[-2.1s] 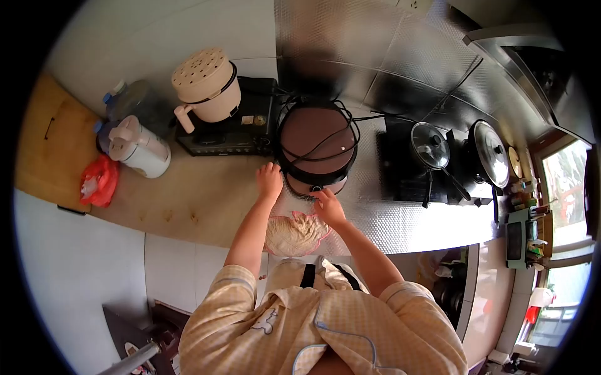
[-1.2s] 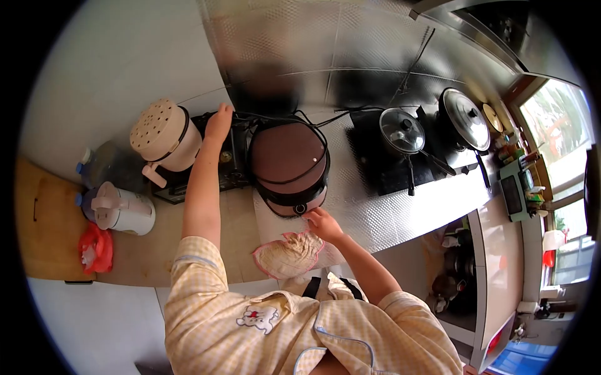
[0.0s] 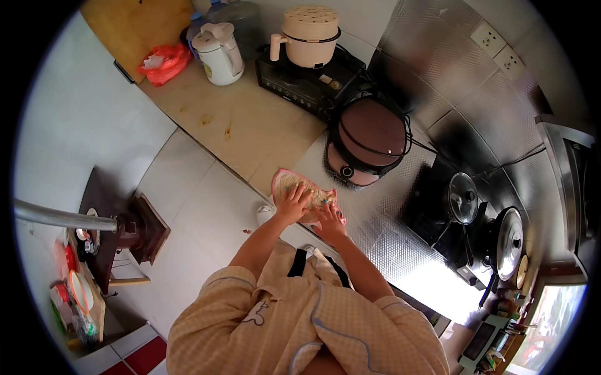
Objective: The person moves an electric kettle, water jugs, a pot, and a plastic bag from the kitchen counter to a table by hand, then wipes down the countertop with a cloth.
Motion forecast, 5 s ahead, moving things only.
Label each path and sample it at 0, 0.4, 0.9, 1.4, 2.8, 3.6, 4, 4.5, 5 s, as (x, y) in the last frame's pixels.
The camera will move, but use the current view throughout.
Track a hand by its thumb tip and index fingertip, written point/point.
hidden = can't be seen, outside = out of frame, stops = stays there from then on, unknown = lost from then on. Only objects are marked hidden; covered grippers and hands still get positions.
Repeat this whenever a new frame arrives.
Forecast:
pink-edged beige cloth: (304, 197) (302, 171) (279, 110) (232, 114) (340, 217) (220, 133) (191, 114) (230, 130) (281, 173)
left hand: (307, 211)/(311, 192) (301, 182)/(305, 162) (282, 119)/(286, 104) (229, 119)/(230, 106) (331, 236)/(344, 218) (210, 139)/(216, 123) (189, 116)/(188, 104) (227, 134)/(226, 117) (269, 182)/(280, 162)
right hand: (314, 229)/(316, 207) (304, 188)/(308, 168) (284, 128)/(288, 110) (233, 124)/(235, 108) (334, 246)/(346, 228) (216, 147)/(221, 127) (190, 117)/(192, 104) (236, 141)/(237, 125) (284, 190)/(290, 172)

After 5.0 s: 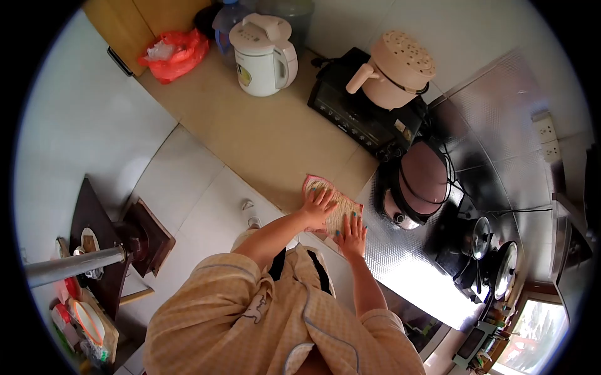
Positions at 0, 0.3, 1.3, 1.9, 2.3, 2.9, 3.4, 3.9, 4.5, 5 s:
pink-edged beige cloth: (332, 212) (327, 210) (320, 203) stops
white electric kettle: (262, 56) (262, 56) (262, 56) (262, 56) (262, 56) (262, 56) (268, 54) (266, 60) (239, 85) (148, 143)
left hand: (324, 226)/(336, 204) (301, 210)/(315, 204) (289, 168)/(302, 150) (329, 202)/(333, 176) (291, 204)/(296, 183) (241, 118)/(235, 106) (236, 54)/(246, 36) (232, 57)/(250, 38) (204, 102)/(209, 74) (130, 173)/(121, 151)
right hand: (339, 234)/(347, 216) (336, 227)/(342, 208) (298, 180)/(300, 151) (346, 180)/(334, 169) (351, 208)/(369, 195) (321, 154)/(326, 145) (287, 69)/(300, 61) (280, 80)/(292, 73) (269, 95)/(277, 82) (166, 127)/(165, 112)

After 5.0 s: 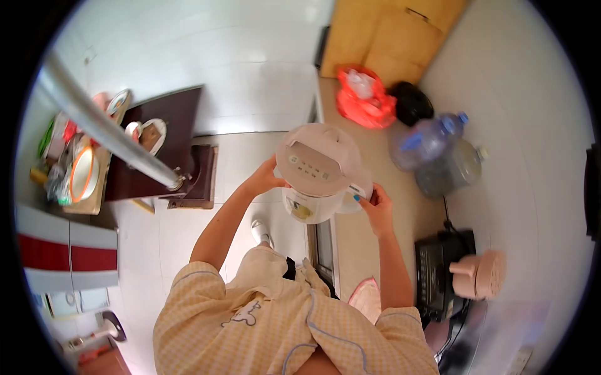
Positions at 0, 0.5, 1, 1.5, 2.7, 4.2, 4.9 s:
white electric kettle: (318, 173) (219, 123) (194, 104) (176, 85) (163, 93) hidden hidden
blue water jug: (419, 144) (419, 144) (419, 144) (419, 144) (419, 144) (419, 144) (420, 132)
left hand: (292, 188)/(294, 154) (198, 141)/(190, 115) (181, 116)/(173, 107) (170, 86)/(160, 88) (157, 98)/(146, 95) (356, 110)/(357, 113) (370, 111)/(370, 114)
right hand: (357, 197)/(364, 183) (248, 121)/(252, 109) (216, 87)/(216, 80) (197, 65)/(195, 62) (181, 76)/(178, 72) (395, 152)/(397, 151) (419, 132)/(417, 130)

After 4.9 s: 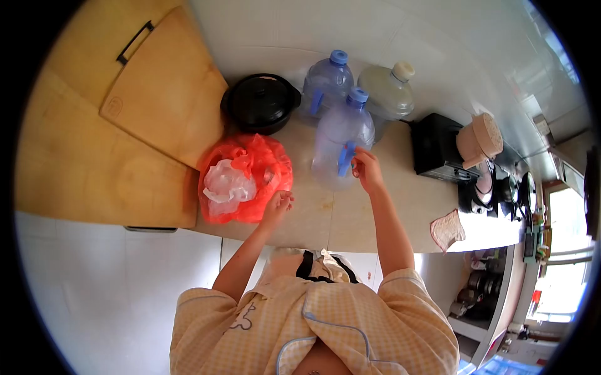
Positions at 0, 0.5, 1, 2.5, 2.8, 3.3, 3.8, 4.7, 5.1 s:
blue water jug: (343, 140) (336, 203) (275, 291) outside outside outside stops
left hand: (289, 197)/(291, 196) (292, 229)/(291, 224) (266, 321)/(263, 315) outside outside outside (235, 363)/(232, 358) (291, 222)/(294, 220) (282, 227)/(284, 225)
right hand: (357, 154)/(349, 150) (359, 204)/(342, 202) (294, 277)/(283, 283) outside outside outside (226, 340)/(220, 340) (323, 138)/(319, 131) (316, 99)/(312, 93)

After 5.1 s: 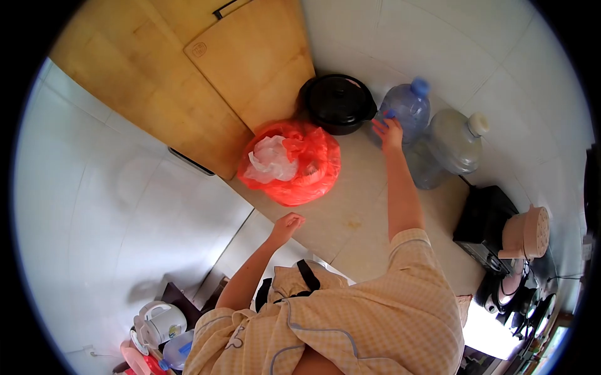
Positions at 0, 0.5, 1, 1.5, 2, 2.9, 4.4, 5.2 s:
blue water jug: (404, 112) (397, 127) (390, 144) (360, 219) (270, 261) (197, 331) (200, 363) (198, 365)
left hand: (299, 219)/(302, 219) (301, 217)/(304, 218) (300, 221)/(304, 220) (297, 240)/(300, 229) (257, 293)/(247, 258) (200, 344)/(202, 336) (210, 374)/outside (202, 364)/outside
right hand: (386, 119)/(386, 112) (394, 141)/(395, 138) (401, 146)/(395, 154) (385, 204)/(368, 229) (259, 259)/(273, 281) (178, 333)/(191, 336) (195, 358)/(199, 349) (187, 350)/(193, 346)

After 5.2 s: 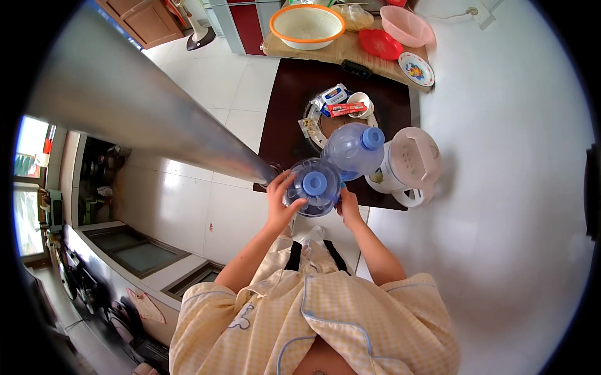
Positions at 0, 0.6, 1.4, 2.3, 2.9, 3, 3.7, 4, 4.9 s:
blue water jug: (313, 187) (315, 186) (311, 160) stops
left hand: (306, 202)/(297, 179) (289, 197)/(309, 195) (277, 179)/(286, 176) (345, 243)/(345, 243) (312, 325)/(313, 323) (304, 336)/(305, 334) (269, 359)/(269, 356) (272, 355)/(272, 352) (244, 351)/(247, 349)
right hand: (343, 183)/(336, 200) (346, 180)/(340, 198) (329, 166)/(315, 171) (348, 297)/(342, 294) (260, 359)/(262, 354) (249, 364)/(252, 360) outside outside outside

